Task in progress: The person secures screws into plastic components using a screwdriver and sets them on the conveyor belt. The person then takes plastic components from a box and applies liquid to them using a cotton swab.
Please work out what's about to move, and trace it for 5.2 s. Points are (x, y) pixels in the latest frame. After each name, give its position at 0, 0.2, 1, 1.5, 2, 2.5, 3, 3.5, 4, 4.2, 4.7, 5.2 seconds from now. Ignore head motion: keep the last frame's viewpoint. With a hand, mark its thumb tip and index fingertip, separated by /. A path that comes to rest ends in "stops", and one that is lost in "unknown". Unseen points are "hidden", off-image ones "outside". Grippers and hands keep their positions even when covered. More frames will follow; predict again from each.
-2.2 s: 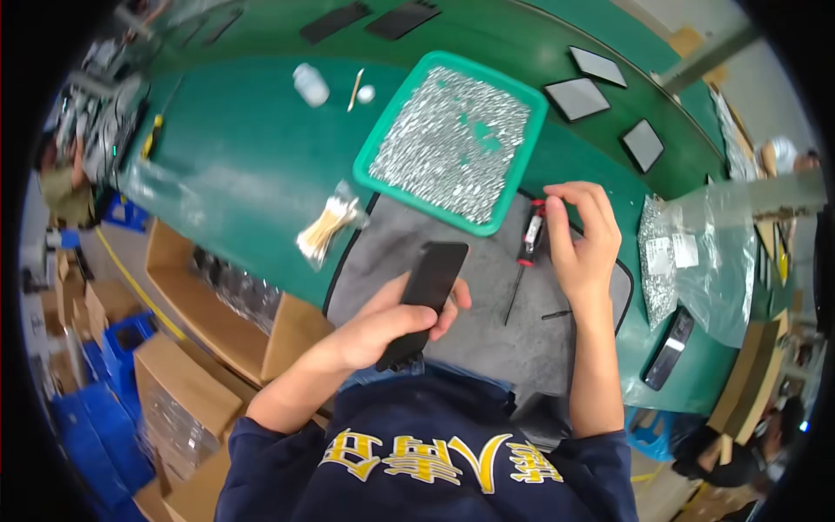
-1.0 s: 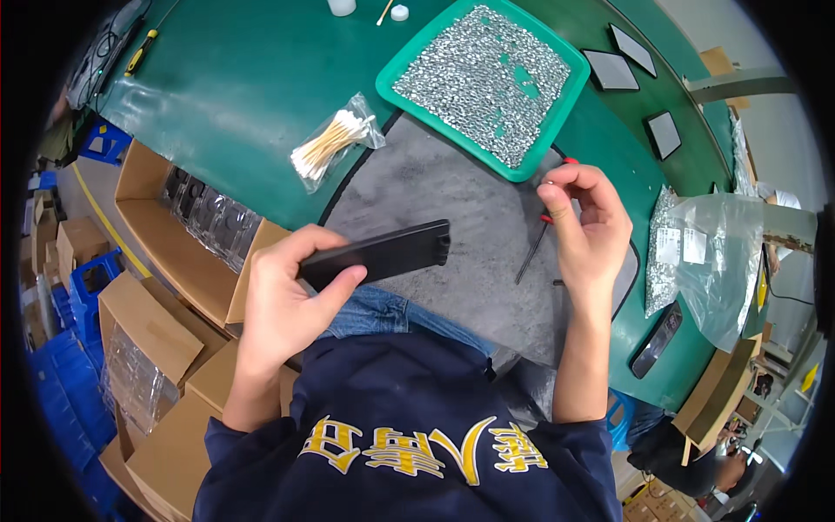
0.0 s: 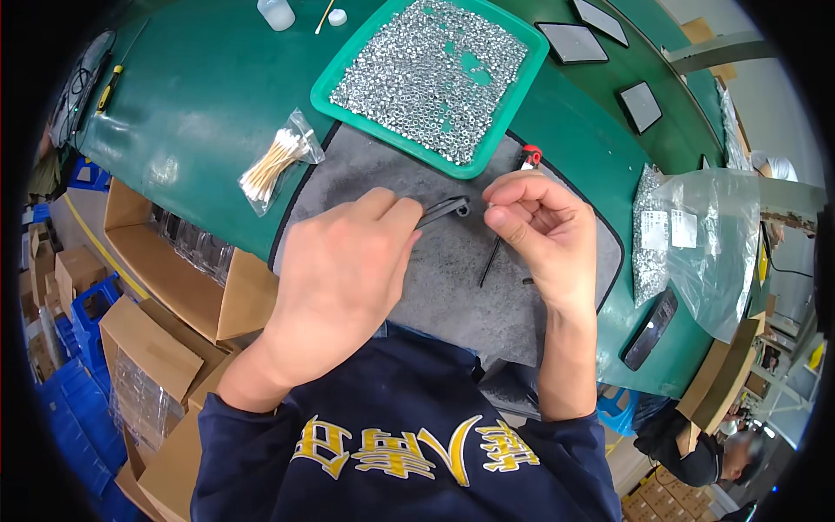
black plastic case with grey panel: (431, 213) (437, 218) (440, 217) (445, 212) (449, 208) (432, 220) (435, 218) (436, 220) (435, 218) (437, 220) (435, 218) (438, 225)
red and black screwdriver: (505, 227) (505, 227) (505, 227) (505, 227) (505, 227) (527, 212) (572, 225) (519, 218) (476, 245) (534, 216) (536, 282) (476, 233)
small silver nut: (491, 205) (474, 208) hidden hidden hidden hidden hidden hidden hidden hidden hidden hidden
left hand: (403, 241)/(406, 231) (397, 243)/(403, 224) (402, 241)/(406, 225) (404, 237)/(401, 229) (405, 236)/(401, 233) (382, 242)/(382, 239) (394, 239)/(387, 238) (387, 241)/(388, 239) (388, 244)/(391, 242) (388, 246)/(391, 244) (387, 242)/(390, 243) (396, 255)/(398, 248)
right hand: (490, 214)/(497, 196) (480, 224)/(484, 203) (482, 230)/(480, 218) (475, 238)/(463, 230) (479, 231)/(477, 224) (523, 171)/(532, 141) (729, 176)/(693, 274) (664, 147)/(614, 279) (565, 292)/(517, 371) (672, 182)/(620, 290) (638, 369)/(574, 388) (597, 202)/(523, 325)

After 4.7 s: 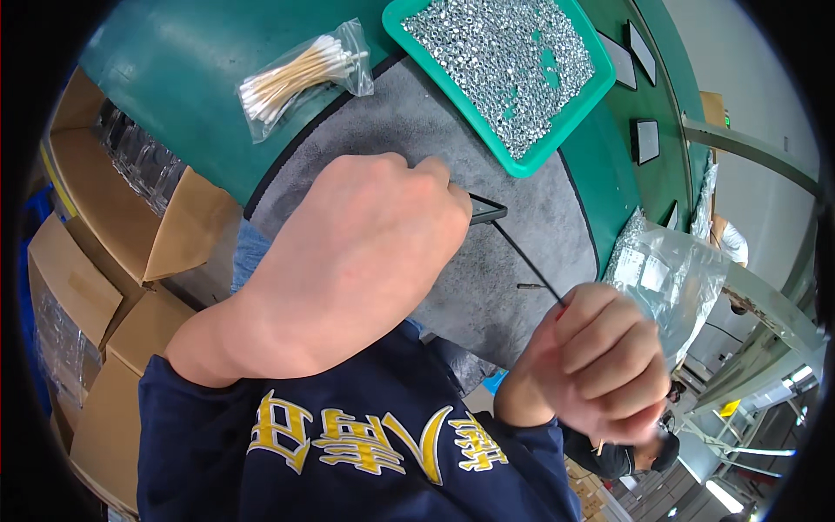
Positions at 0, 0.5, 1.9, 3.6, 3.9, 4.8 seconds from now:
black plastic case with grey panel: (480, 210) (481, 219) (491, 212) (472, 222) (471, 220) (447, 224)
red and black screwdriver: (562, 304) (563, 266) (523, 305) (581, 269) (574, 277) (490, 300)
left hand: (414, 220)/(418, 222) (419, 237)/(424, 230) (416, 231)/(424, 232) (408, 233)/(419, 227) (408, 232)/(417, 227) (402, 237)/(418, 224)
right hand: (671, 408)/(605, 411) (746, 340)/(651, 383) (603, 485)/(532, 448) (735, 345)/(657, 382) (724, 360)/(646, 392) outside/(449, 452)

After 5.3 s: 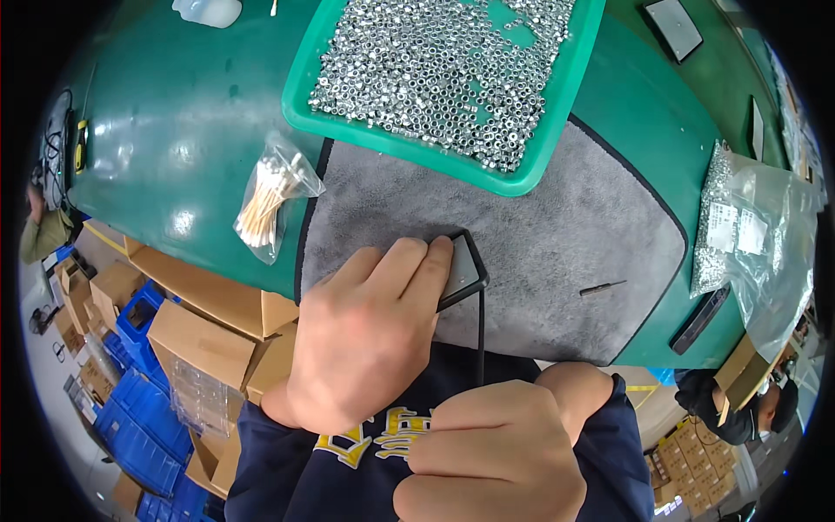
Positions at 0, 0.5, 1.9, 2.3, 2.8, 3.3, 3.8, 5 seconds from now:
black plastic case with grey panel: (457, 273) (457, 273) outside stops
black plastic case with grey panel: hidden hidden hidden hidden hidden (648, 229) (374, 346) (490, 300)
red and black screwdriver: (480, 381) (479, 373) (597, 189) (588, 196) (584, 196) (605, 198) (632, 201) (632, 201)
right hand: outside/(442, 513) outside/(434, 516) (659, 118)/(663, 105) (648, 116)/(648, 104) (642, 115)/(656, 97) (607, 206)/(660, 193) (485, 300)/(467, 279) (495, 51)/(499, 44)

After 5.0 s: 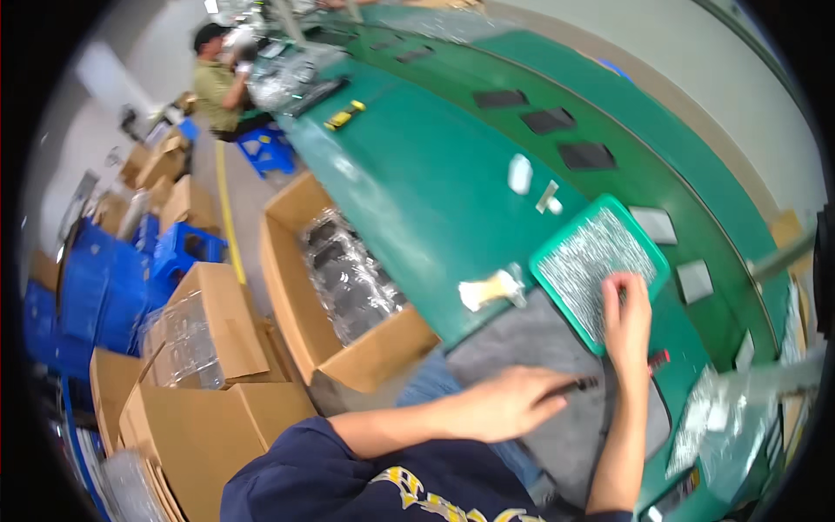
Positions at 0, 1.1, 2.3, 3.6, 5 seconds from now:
red and black screwdriver: (652, 364) (652, 364) (631, 374) (621, 387) (615, 423)
left hand: (553, 403)/(577, 377) (538, 391)/(541, 383) (535, 392)/(539, 386) (539, 391)/(540, 386) (529, 395)/(546, 377)
right hand: (606, 286)/(608, 283) (612, 391)/(608, 387) (653, 353)/(667, 344) (688, 378)/(672, 423) (661, 451)/(629, 476)

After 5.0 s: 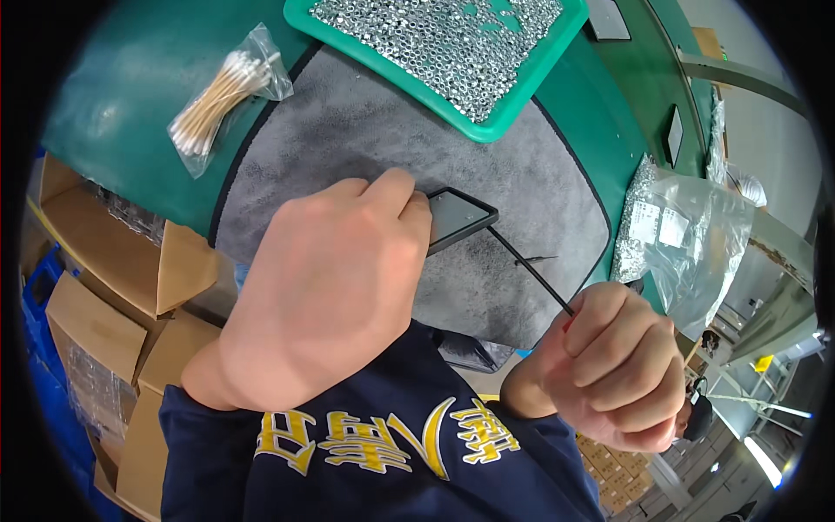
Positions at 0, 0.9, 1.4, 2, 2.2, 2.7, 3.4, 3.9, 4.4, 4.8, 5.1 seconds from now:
red and black screwdriver: (573, 313) (601, 275) (568, 320) (553, 321) (578, 273) (579, 309) (495, 314) (597, 276) (561, 327) (516, 346) (500, 345)
left hand: (387, 254)/(408, 210) (381, 265)/(403, 220) (386, 257)/(413, 209) (383, 258)/(408, 220) (387, 261)/(405, 232) (385, 257)/(408, 214) (385, 255)/(386, 260) (389, 256)/(393, 251) (384, 256)/(407, 212) (387, 246)/(405, 210) (394, 247)/(407, 217)
right hand: (674, 420)/(611, 425) (748, 338)/(688, 383) (661, 409)/(606, 425) (640, 489)/(574, 468) (751, 363)/(661, 408) (701, 396)/(632, 409) outside/(476, 475) (730, 315)/(672, 355) (658, 419)/(591, 424) (556, 489)/(508, 456) (491, 506)/(470, 464)

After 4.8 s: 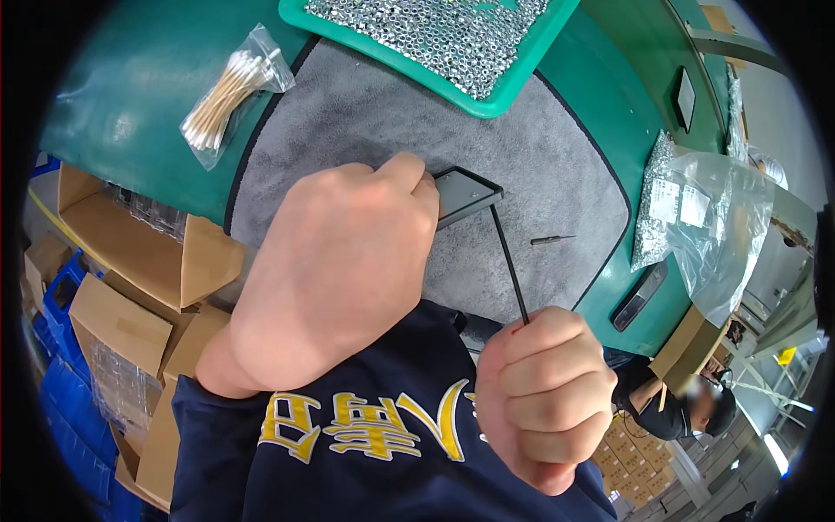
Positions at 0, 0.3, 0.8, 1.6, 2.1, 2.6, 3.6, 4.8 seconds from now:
black plastic case with grey panel: (455, 196) (460, 197) (461, 194) (446, 205) (440, 203) (441, 198) (423, 220) (426, 226)
red and black screwdriver: (526, 322) (504, 315) (542, 283) (604, 256) (535, 314) (533, 278) (522, 304) (510, 302)
left hand: (400, 226)/(417, 189) (407, 226)/(419, 196) (403, 232)/(415, 208) (397, 235)/(420, 191) (396, 233)/(415, 192) (399, 221)/(413, 201) (389, 252)/(423, 178) (382, 262)/(422, 182)
right hand: (565, 481)/(519, 442) (490, 494)/(477, 449) (622, 476)/(548, 435) (733, 326)/(670, 357) (578, 449)/(544, 432) (509, 510)/(475, 454) outside/(505, 492) outside/(487, 479)

